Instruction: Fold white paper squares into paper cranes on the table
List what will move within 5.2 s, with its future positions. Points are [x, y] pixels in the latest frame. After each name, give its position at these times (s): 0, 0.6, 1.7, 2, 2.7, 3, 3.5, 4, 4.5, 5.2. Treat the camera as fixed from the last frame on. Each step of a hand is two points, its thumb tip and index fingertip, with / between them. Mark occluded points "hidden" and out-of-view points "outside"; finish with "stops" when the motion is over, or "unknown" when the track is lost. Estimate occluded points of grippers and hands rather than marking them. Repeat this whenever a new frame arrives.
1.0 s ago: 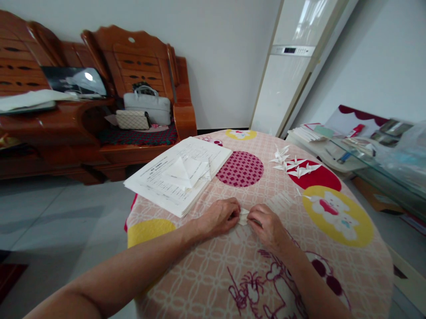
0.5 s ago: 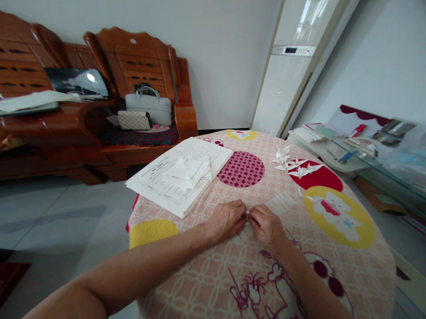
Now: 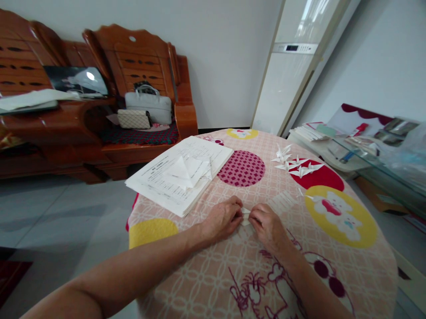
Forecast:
folded white paper: [246, 216] [245, 216] [244, 215] [245, 216] [244, 216] [243, 217] [245, 216] [246, 217] [246, 220] [245, 225]
left hand: [240, 218]/[240, 221] [239, 216]/[238, 221] [238, 217]/[238, 220] [238, 217]/[237, 220] [234, 217]/[236, 216] [230, 216]/[239, 211] [242, 211]/[244, 208] [243, 214]/[245, 213] [245, 219]/[244, 220] [250, 225]/[234, 224]
right hand: [252, 217]/[250, 225] [252, 217]/[252, 223] [252, 216]/[249, 220] [255, 218]/[250, 218] [255, 218]/[249, 217] [258, 220]/[250, 217] [251, 217]/[250, 213] [250, 218]/[247, 212] [250, 220]/[257, 227] [249, 218]/[253, 226]

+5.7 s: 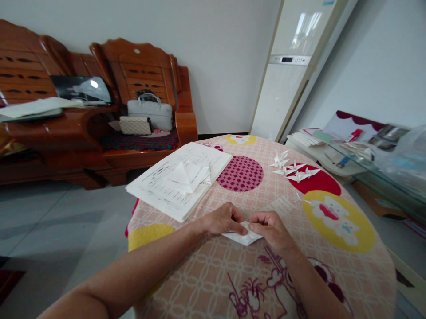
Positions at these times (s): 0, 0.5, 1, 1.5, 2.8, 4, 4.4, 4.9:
folded white paper: [246, 233] [246, 224] [248, 218] [248, 217] [245, 226] stops
left hand: [248, 235]/[234, 231] [248, 227]/[240, 228] [243, 221]/[236, 226] [242, 220]/[241, 221] [241, 232]/[239, 235] [237, 225]/[235, 227] stops
right hand: [251, 226]/[252, 232] [248, 225]/[249, 227] [252, 221]/[251, 223] [254, 219]/[254, 222] [250, 233]/[248, 241] [252, 227]/[252, 235] stops

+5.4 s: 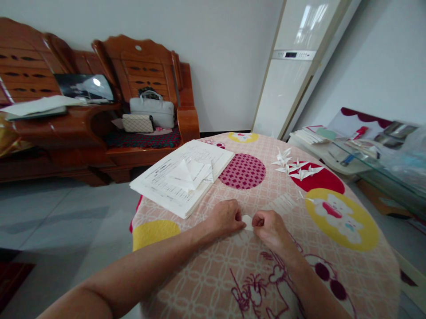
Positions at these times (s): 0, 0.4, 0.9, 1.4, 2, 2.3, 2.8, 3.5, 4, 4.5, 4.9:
folded white paper: [248, 222] [247, 220] [247, 220] [246, 219] [247, 219] [247, 220] [245, 221] [247, 220] [248, 220] [251, 202] [251, 212]
left hand: [241, 223]/[238, 223] [242, 221]/[237, 222] [241, 220]/[237, 221] [242, 220]/[237, 221] [242, 221]/[237, 222] [242, 221]/[237, 221] [232, 221]/[239, 219] [243, 223]/[242, 216] [243, 221]/[239, 221] [250, 206]/[243, 212] [253, 216]/[246, 225]
right hand: [260, 230]/[253, 229] [259, 229]/[252, 227] [257, 228]/[251, 227] [251, 226]/[251, 226] [251, 226]/[251, 226] [253, 227]/[251, 227] [254, 228]/[252, 227] [254, 227]/[252, 227] [253, 227]/[256, 222] [254, 212]/[252, 209] [253, 209]/[252, 214]

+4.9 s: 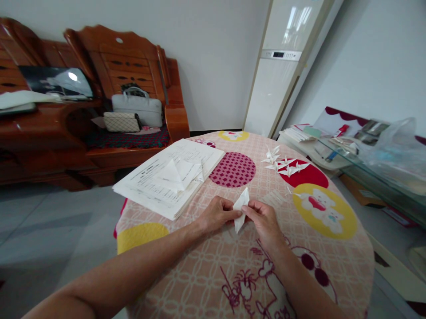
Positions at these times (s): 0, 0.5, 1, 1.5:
folded white paper: [241, 210] [245, 230] [241, 232] [240, 232]
left hand: [243, 214]/[236, 223] [233, 218]/[240, 218] [235, 225]/[236, 228] [234, 234]/[237, 233]
right hand: [243, 207]/[242, 211] [243, 223]/[250, 229] [240, 223]/[238, 226] [240, 234]/[239, 235]

